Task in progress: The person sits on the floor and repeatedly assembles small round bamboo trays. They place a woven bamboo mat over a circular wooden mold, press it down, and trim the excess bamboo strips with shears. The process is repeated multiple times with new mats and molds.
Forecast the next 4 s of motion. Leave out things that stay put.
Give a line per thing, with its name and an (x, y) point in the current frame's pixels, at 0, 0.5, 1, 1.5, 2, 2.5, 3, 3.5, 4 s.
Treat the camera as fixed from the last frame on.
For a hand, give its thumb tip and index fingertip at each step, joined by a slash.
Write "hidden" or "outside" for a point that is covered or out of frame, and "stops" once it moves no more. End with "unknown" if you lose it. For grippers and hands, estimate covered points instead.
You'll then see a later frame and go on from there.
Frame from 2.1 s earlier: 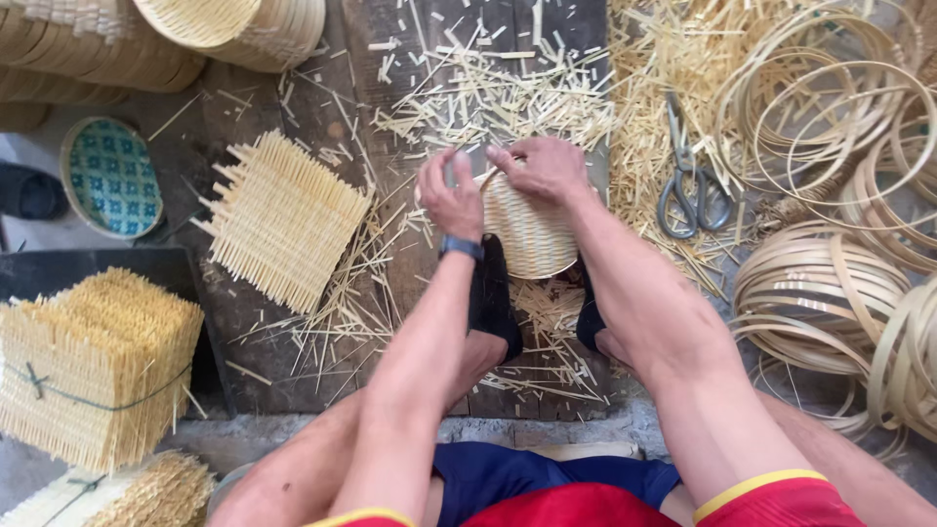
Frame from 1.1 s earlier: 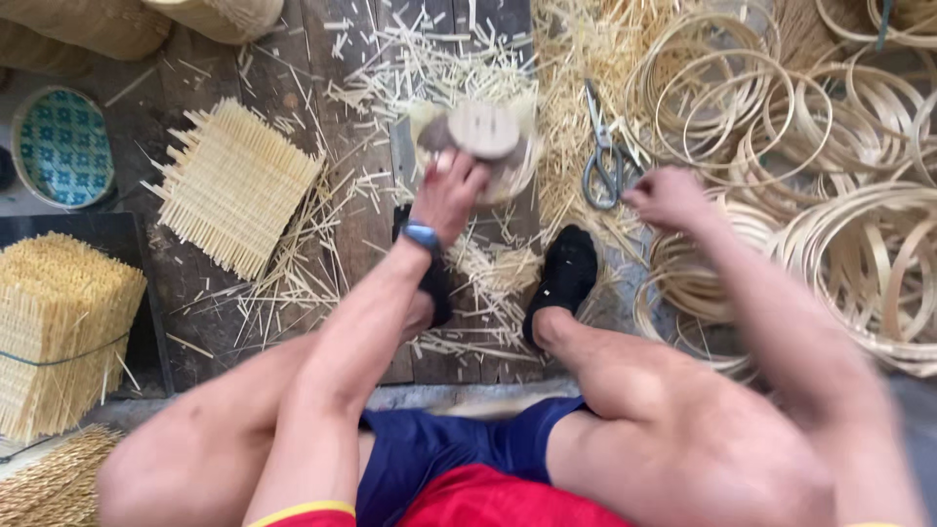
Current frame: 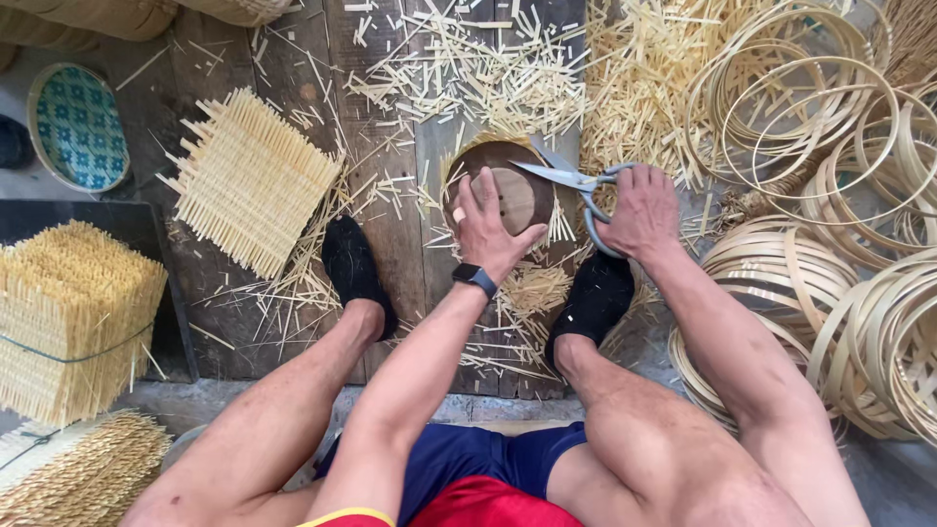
large metal shears: (587, 184) (592, 185) (606, 187) (606, 185) (595, 179) (595, 176) (589, 179) (590, 180) (598, 182)
round wooden mold: (499, 193) (516, 198) (512, 200) (514, 199) (519, 209) (516, 201) stops
round woven bamboo tray: (499, 187) (516, 193) (512, 197) (514, 198) (520, 206) (513, 197) stops
left hand: (538, 229)/(485, 167) (522, 244)/(518, 173) (529, 242)/(518, 171) (522, 242)/(521, 170) (508, 251)/(541, 186) (528, 241)/(516, 169) (501, 244)/(534, 179) (524, 244)/(523, 171) (523, 247)/(535, 178)
right hand: (593, 214)/(624, 188) (614, 203)/(635, 191) (626, 198)/(646, 190) (629, 195)/(648, 186) (612, 197)/(641, 181) (608, 206)/(640, 180) (608, 205)/(640, 182) (607, 199)/(632, 183) (621, 189)/(641, 185)

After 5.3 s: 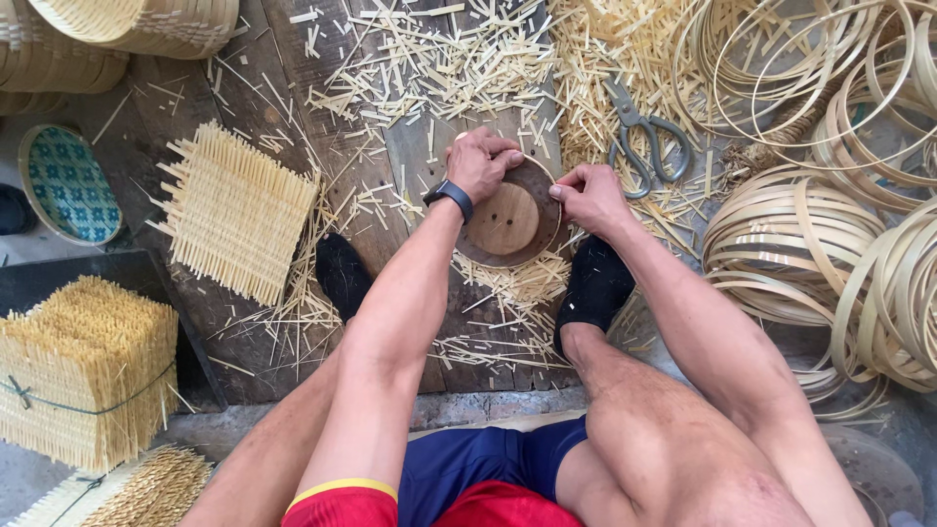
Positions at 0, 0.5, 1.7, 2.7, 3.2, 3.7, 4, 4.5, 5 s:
round wooden mold: (508, 211) (499, 214) (505, 204) (596, 213) (550, 198) (475, 184) (486, 179) hidden hidden
round woven bamboo tray: (508, 209) (498, 216) (481, 203) (425, 225) outside stops
woven bamboo mat: hidden hidden hidden hidden hidden (211, 214) (206, 214) (459, 207) (466, 192)
woven bamboo mat: hidden hidden hidden hidden hidden hidden (240, 196) (312, 135) (312, 135)
left hand: (523, 155)/(515, 146) (450, 202)/(447, 196) (467, 219)/(456, 190) (379, 209)/(385, 209) (508, 177)/(511, 183) (292, 238)/(234, 214) (250, 218)/(252, 212) (493, 277)/(500, 257) (420, 209)/(407, 194)
right hand: (552, 188)/(561, 191) (549, 212)/(561, 223) (513, 223)/(545, 168) (614, 230)/(608, 181) (591, 189)/(554, 185) (531, 214)/(528, 217) (550, 209)/(545, 212) (521, 193)/(526, 179) (523, 185)/(540, 167)

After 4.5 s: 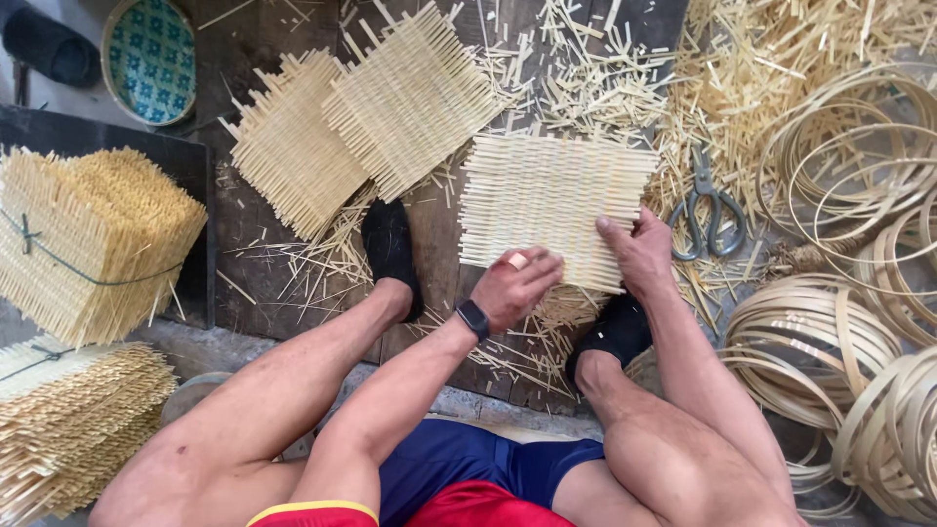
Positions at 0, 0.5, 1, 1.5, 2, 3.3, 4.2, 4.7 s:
thin bamboo hoop: hidden hidden (897, 189) (760, 216) (627, 244) (590, 226) (570, 179) (568, 184)
left hand: (547, 287)/(562, 269) (492, 202)/(480, 184) (466, 184)/(420, 160) (554, 157)/(573, 160) (548, 194)/(569, 226) (512, 175)/(517, 205) (506, 182)/(498, 173) (506, 187)/(499, 176)
right hand: (599, 219)/(605, 208) (600, 212)/(618, 202) (793, 208)/(832, 196) (754, 264)/(745, 260) (717, 198)/(714, 252) (698, 203)/(681, 242) (637, 197)/(640, 187) (635, 197)/(638, 187)

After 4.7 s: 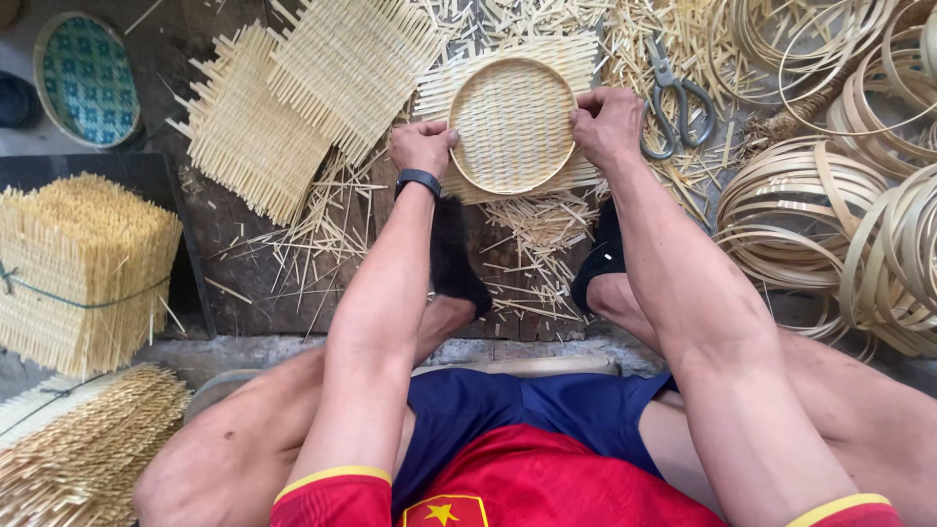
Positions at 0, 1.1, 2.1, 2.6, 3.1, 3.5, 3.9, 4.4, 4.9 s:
large metal shears: (669, 88) (669, 88) (669, 88) (669, 88) (669, 88) (669, 88) (669, 88) (662, 108) (702, 137)
round wooden mold: hidden hidden hidden hidden hidden hidden hidden (518, 150) (545, 116)
woven bamboo mat: (509, 120) (509, 120) (522, 121) (524, 134) (517, 146) (519, 145) (521, 168) (516, 153) (550, 106)
thin bamboo hoop: (512, 126) (520, 127) (523, 137) (524, 146) (518, 155) (520, 149) (516, 162) (524, 148) (533, 131)
left hand: (452, 133)/(442, 124) (510, 55)/(509, 45) (516, 53)/(515, 55) (518, 67)/(507, 77) (455, 96)/(448, 105) (467, 104)/(466, 124) (516, 135)/(504, 98) (498, 210)/(507, 194) (559, 159)/(544, 83)
right hand: (575, 111)/(576, 102) (510, 187)/(510, 210) (559, 55)/(578, 63) (559, 65)/(561, 94) (479, 78)/(506, 85) (486, 79)/(505, 77) (806, 145)/(821, 136) (652, 163)/(689, 124) (669, 162)/(689, 183)

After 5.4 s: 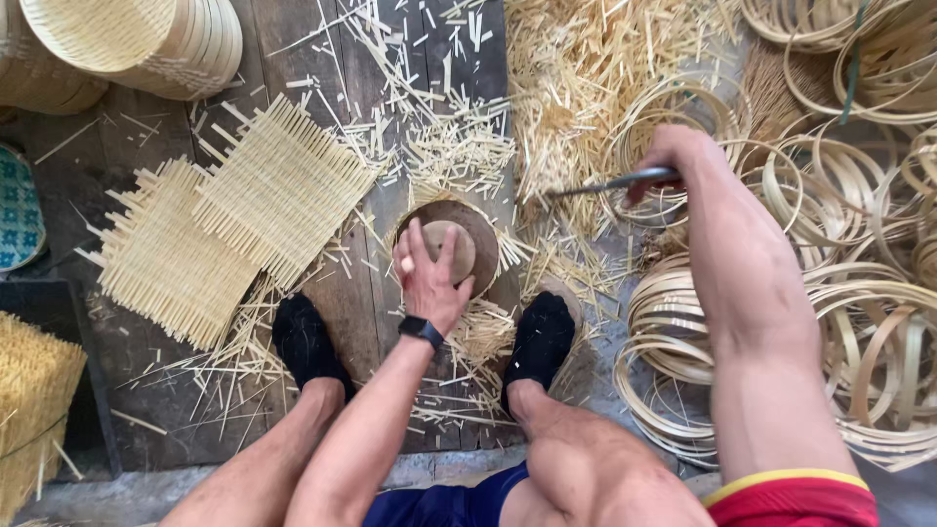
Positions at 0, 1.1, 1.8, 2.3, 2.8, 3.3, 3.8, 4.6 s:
large metal shears: (627, 180) (543, 226) (539, 224) (540, 225) (536, 222) (544, 218) (551, 246) (534, 226)
left hand: (470, 280)/(450, 222) (481, 268)/(447, 211) (484, 281)/(438, 218) (473, 291)/(462, 224) (483, 278)/(442, 220) (469, 289)/(465, 225) (493, 249)/(425, 210) (460, 307)/(486, 239)
right hand: (631, 205)/(663, 189) (552, 233)/(573, 224) (562, 231)/(573, 227) (562, 231)/(573, 226) (546, 244)/(571, 220) (563, 232)/(578, 223) (557, 272)/(581, 244) (549, 252)/(571, 226)

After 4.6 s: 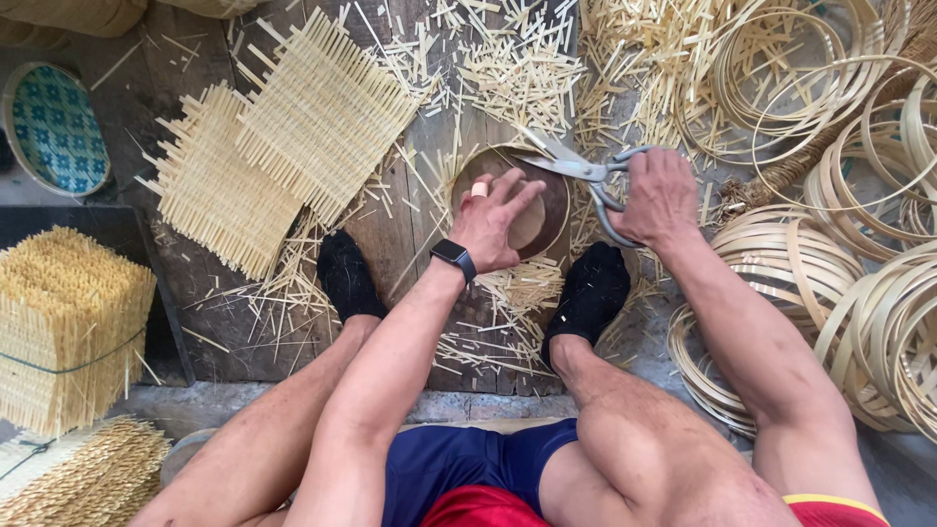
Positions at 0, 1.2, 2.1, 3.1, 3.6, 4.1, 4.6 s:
large metal shears: (597, 173) (600, 174) (608, 164) (655, 165) stops
round wooden mold: (511, 202) (502, 196) (501, 201) (517, 219) (519, 220) (516, 206) (514, 196)
thin bamboo hoop: (511, 202) (502, 196) (501, 201) (517, 219) (519, 220) (518, 208) (516, 197)
left hand: (506, 256)/(541, 184) (526, 229)/(497, 161) (499, 244)/(524, 178) (487, 147)/(490, 146) (468, 206)/(464, 202) (479, 233)/(485, 237) (474, 223)/(481, 228)
right hand: (611, 203)/(641, 175) (625, 176)/(645, 177) (633, 183)/(646, 181) (572, 203)/(598, 182) (572, 222)/(577, 214) (567, 231)/(566, 234) (556, 226)/(566, 227)

